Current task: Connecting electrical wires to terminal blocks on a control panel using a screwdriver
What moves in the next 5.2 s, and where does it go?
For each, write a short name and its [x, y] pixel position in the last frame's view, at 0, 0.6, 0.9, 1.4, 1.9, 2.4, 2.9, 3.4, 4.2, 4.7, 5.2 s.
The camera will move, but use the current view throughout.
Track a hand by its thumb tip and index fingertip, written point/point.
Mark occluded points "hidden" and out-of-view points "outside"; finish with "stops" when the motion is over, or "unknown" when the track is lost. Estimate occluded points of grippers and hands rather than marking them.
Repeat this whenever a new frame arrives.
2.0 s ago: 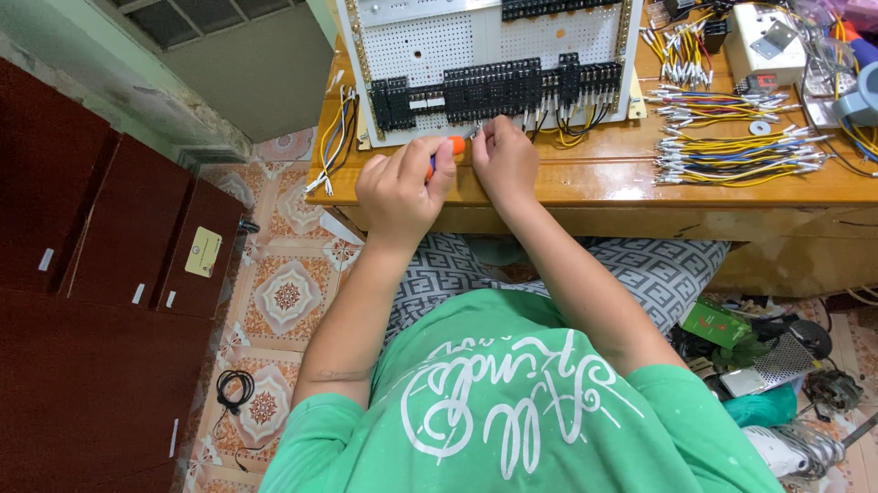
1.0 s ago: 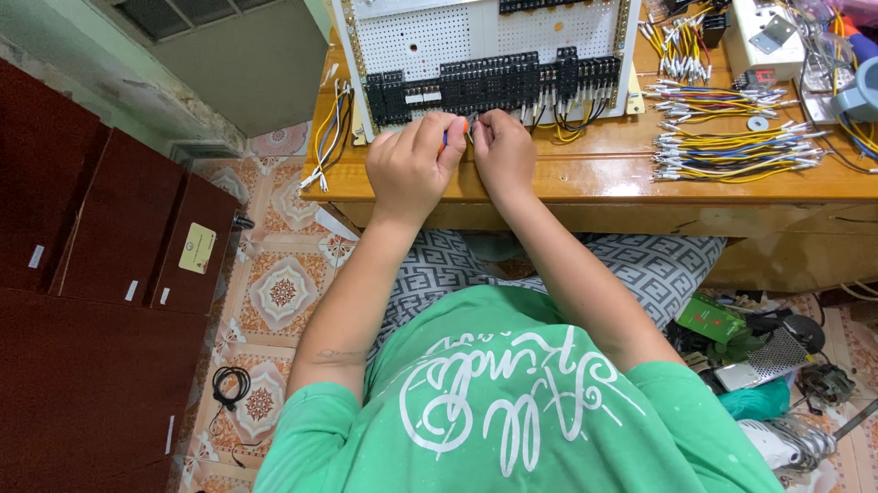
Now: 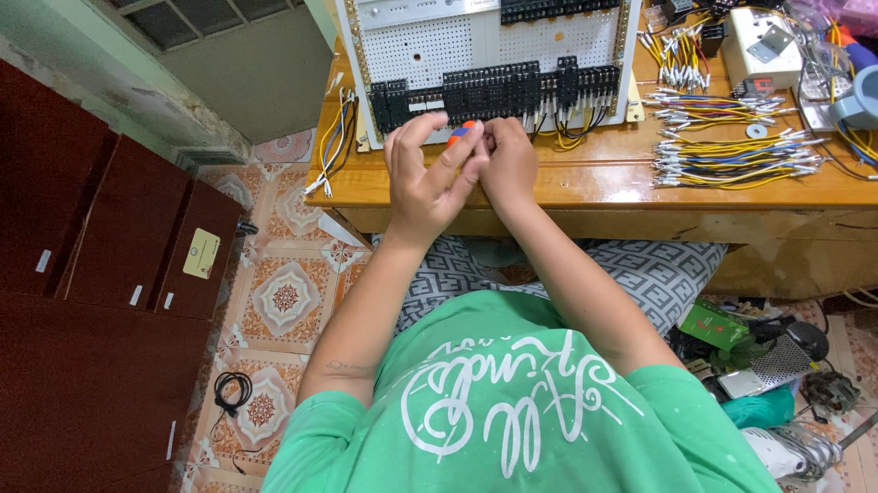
orange and blue screwdriver: [462, 136] [466, 135] [467, 134] [465, 133] [466, 125] [464, 135] [457, 138] [461, 136] [465, 136] [468, 141] [495, 135]
black jumper wire with white ends: hidden hidden hidden hidden hidden hidden hidden hidden hidden [739, 22] [551, 132]
left hand: [475, 156]/[476, 129] [473, 155]/[488, 128] [479, 155]/[489, 138] [469, 153]/[487, 131] [459, 158]/[486, 138] [466, 153]/[489, 127] [463, 158]/[481, 131] [462, 158]/[476, 134] [479, 160]/[479, 135] [479, 164]/[488, 143] [496, 158]/[501, 128]
right hand: [476, 134]/[479, 137] [479, 137]/[484, 145] [480, 135]/[481, 140] [479, 144]/[481, 139] [553, 127]/[552, 123] [522, 143]/[522, 140] [519, 147]/[520, 144] [610, 164]/[613, 150] [695, 166]/[702, 157] [740, 29]/[749, 28] [554, 135]/[550, 131]

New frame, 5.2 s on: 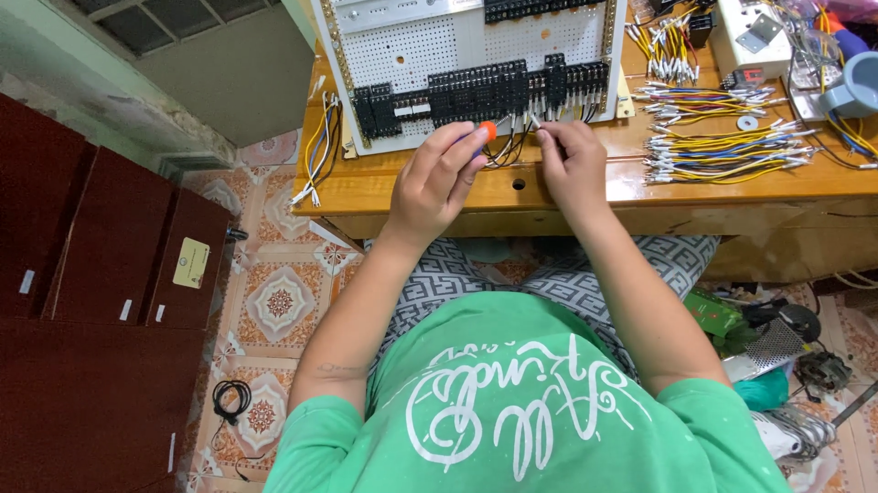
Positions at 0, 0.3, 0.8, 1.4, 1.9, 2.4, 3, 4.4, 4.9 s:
orange and blue screwdriver: [481, 138] [477, 130] hidden hidden hidden hidden [510, 122] hidden hidden
black jumper wire with white ends: [539, 129] [519, 137] [517, 142] [554, 216] [547, 223] [514, 218] [510, 212] [511, 217] [505, 211]
left hand: [483, 161]/[487, 131] [488, 153]/[500, 122] [510, 130]/[498, 121] [551, 126]/[572, 95] [533, 138]/[543, 104] [523, 144]/[542, 65] [540, 136]/[541, 100] [532, 138]/[555, 77] [539, 127]/[545, 77]
right hand: [542, 132]/[538, 128] [522, 141]/[523, 136] [515, 136]/[519, 142] [531, 128]/[531, 146] [533, 134]/[536, 158] [517, 143]/[523, 166] [515, 144]/[518, 157] [520, 131]/[519, 159] [518, 140]/[530, 156]

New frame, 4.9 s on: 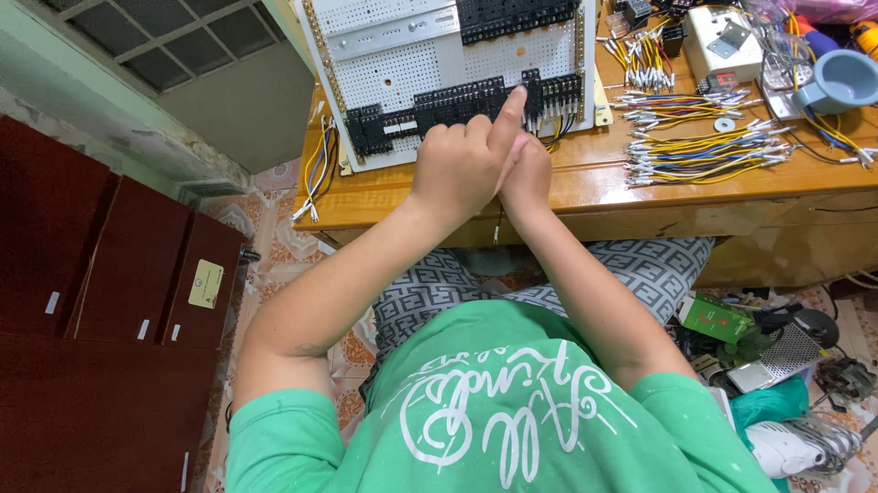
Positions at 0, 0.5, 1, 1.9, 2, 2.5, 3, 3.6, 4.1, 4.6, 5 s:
black jumper wire with white ends: [498, 220] [497, 222] [498, 222] [496, 225] [496, 223] [502, 222] [502, 178] [493, 153] hidden hidden hidden
left hand: [520, 138]/[520, 92] [518, 152]/[525, 80] [531, 131]/[524, 86] [499, 129]/[526, 97] [507, 136]/[535, 104] [487, 142]/[494, 106] [446, 141]/[451, 123] [451, 144]/[461, 127] [461, 156]/[470, 142] [484, 157]/[492, 147] [487, 144]/[479, 100]
right hand: [507, 152]/[518, 167] [505, 139]/[502, 153] [494, 132]/[496, 154] [497, 150]/[497, 152] [494, 153]/[493, 153] [494, 163]/[491, 155] [493, 224]/[492, 212] [476, 173]/[479, 171] [476, 155]/[482, 158] [479, 150]/[488, 157] [485, 146]/[492, 172]

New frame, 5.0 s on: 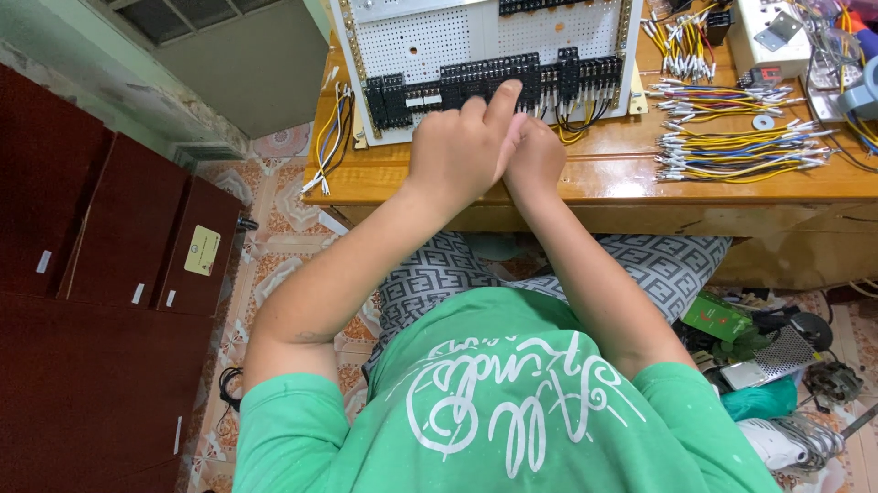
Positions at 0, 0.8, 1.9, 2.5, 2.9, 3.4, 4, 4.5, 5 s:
left hand: [520, 125]/[518, 75] [532, 127]/[519, 80] [519, 115]/[513, 69] [521, 131]/[527, 87] [519, 137]/[526, 77] [524, 131]/[514, 70] [507, 131]/[534, 71] [508, 122]/[538, 67] [516, 125]/[543, 77]
right hand: [510, 126]/[516, 154] [511, 134]/[510, 155] [504, 134]/[511, 149] [509, 129]/[511, 153] [507, 129]/[507, 144] [496, 126]/[495, 132] [499, 127]/[506, 138] [506, 120]/[509, 142] [498, 124]/[502, 130]

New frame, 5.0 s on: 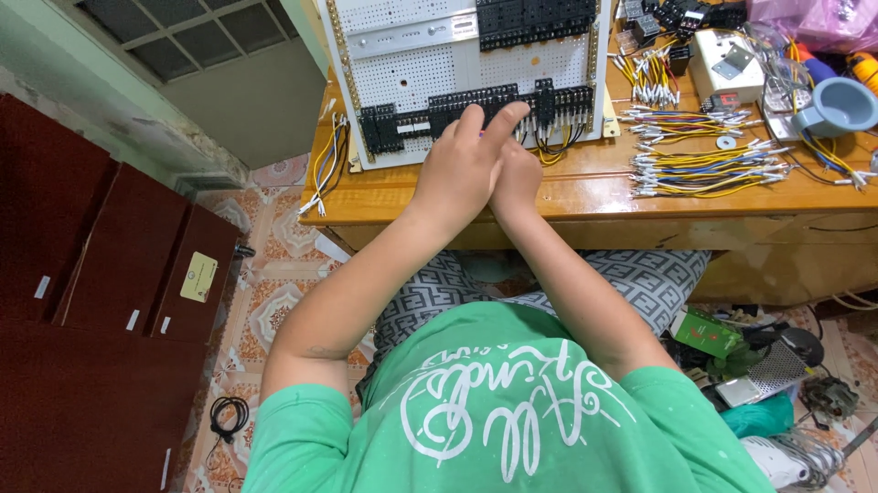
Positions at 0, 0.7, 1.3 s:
orange and blue screwdriver: [484, 139] [487, 142] [464, 157]
left hand: [498, 148]/[521, 104] [504, 163]/[518, 133] [466, 141]/[463, 116]

